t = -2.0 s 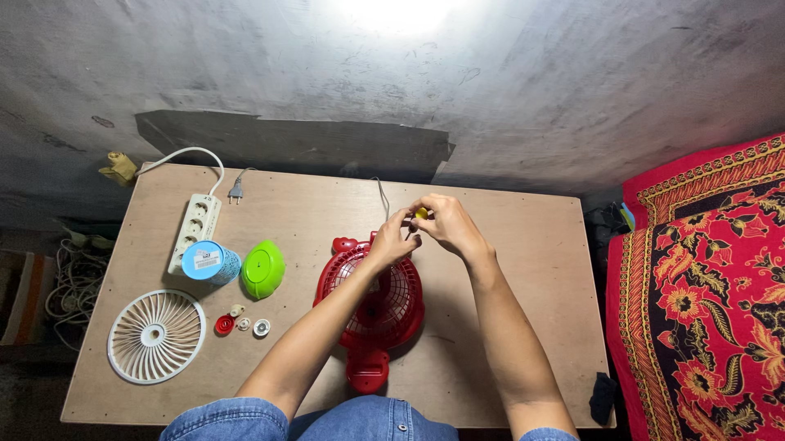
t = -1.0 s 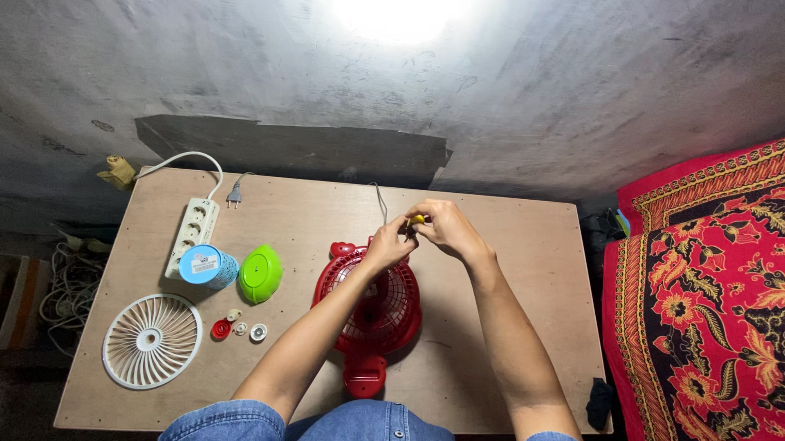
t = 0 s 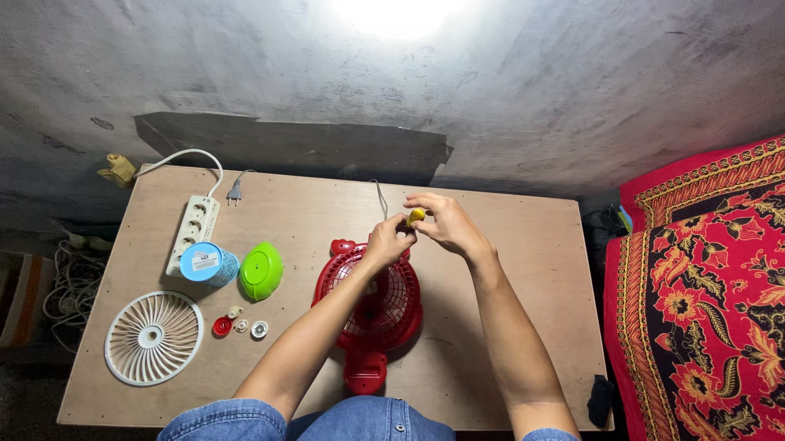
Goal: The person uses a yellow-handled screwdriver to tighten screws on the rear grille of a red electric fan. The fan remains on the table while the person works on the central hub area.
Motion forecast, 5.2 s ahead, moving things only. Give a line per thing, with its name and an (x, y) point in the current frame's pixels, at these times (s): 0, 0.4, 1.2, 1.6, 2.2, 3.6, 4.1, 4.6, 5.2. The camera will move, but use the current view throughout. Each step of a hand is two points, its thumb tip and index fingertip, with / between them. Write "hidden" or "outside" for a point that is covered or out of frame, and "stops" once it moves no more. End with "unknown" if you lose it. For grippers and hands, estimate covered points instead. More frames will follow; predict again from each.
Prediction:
yellow-handled screwdriver: (411, 222) (406, 219) (408, 222) (412, 223) (410, 222) (412, 222) (411, 220) (385, 204) (351, 217)
left hand: (414, 235)/(411, 222) (412, 231)/(403, 220) (415, 235)/(410, 212) (416, 234)/(412, 222) (416, 232)/(411, 222) (417, 234)/(402, 212) (416, 237)/(410, 215) (376, 226)/(381, 220) (351, 236)/(357, 231)
right hand: (408, 221)/(406, 201) (406, 217)/(413, 201) (405, 223)/(404, 208) (409, 225)/(406, 204) (410, 224)/(405, 205) (403, 215)/(427, 211) (410, 220)/(417, 204) (382, 202)/(390, 179) (343, 212)/(345, 193)

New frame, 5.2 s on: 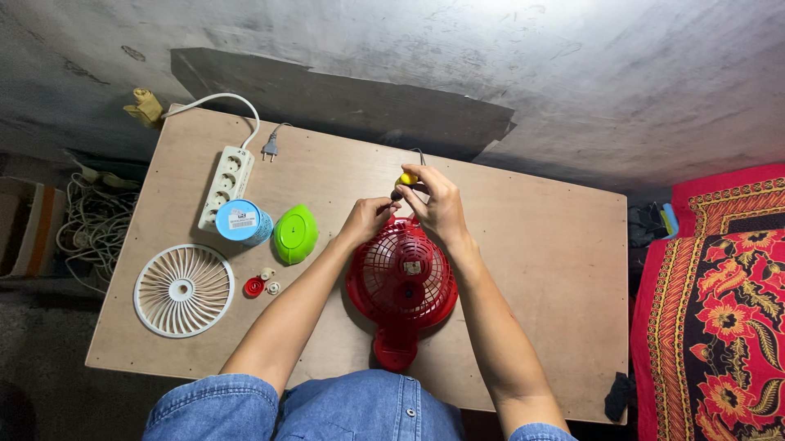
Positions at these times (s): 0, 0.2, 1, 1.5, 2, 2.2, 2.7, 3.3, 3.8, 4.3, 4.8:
yellow-handled screwdriver: (400, 190) (398, 187) (388, 190) (385, 190) (378, 187) (384, 185) (384, 186) (385, 184) stops
left hand: (393, 209)/(399, 204) (393, 207)/(398, 204) (392, 207)/(375, 181) (388, 202)/(385, 181) (384, 199)/(383, 185) (391, 200)/(376, 174) (390, 198)/(388, 177) (391, 199)/(389, 177) (393, 201)/(394, 187) (392, 199)/(392, 183) (394, 197)/(389, 183)
right hand: (400, 186)/(405, 166) (397, 181)/(402, 161) (376, 185)/(399, 178) (379, 185)/(380, 171) (373, 190)/(367, 170) (376, 183)/(383, 173) (381, 184)/(380, 169) (381, 184)/(381, 169) (378, 188)/(377, 173) (377, 188)/(376, 168) (383, 186)/(384, 162)

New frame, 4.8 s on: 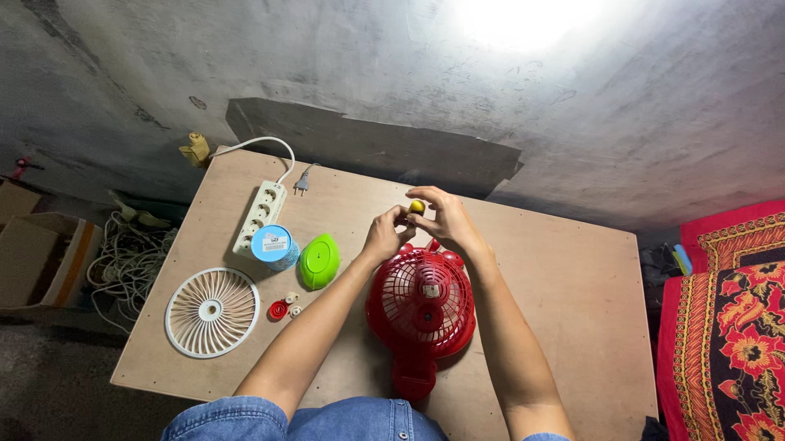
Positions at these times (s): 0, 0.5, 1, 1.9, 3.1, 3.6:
right hand: (409, 216)/(409, 194) (405, 212)/(413, 191) (405, 211)/(420, 197) (407, 214)/(420, 205) (402, 209)/(422, 207) (405, 213)/(411, 199)

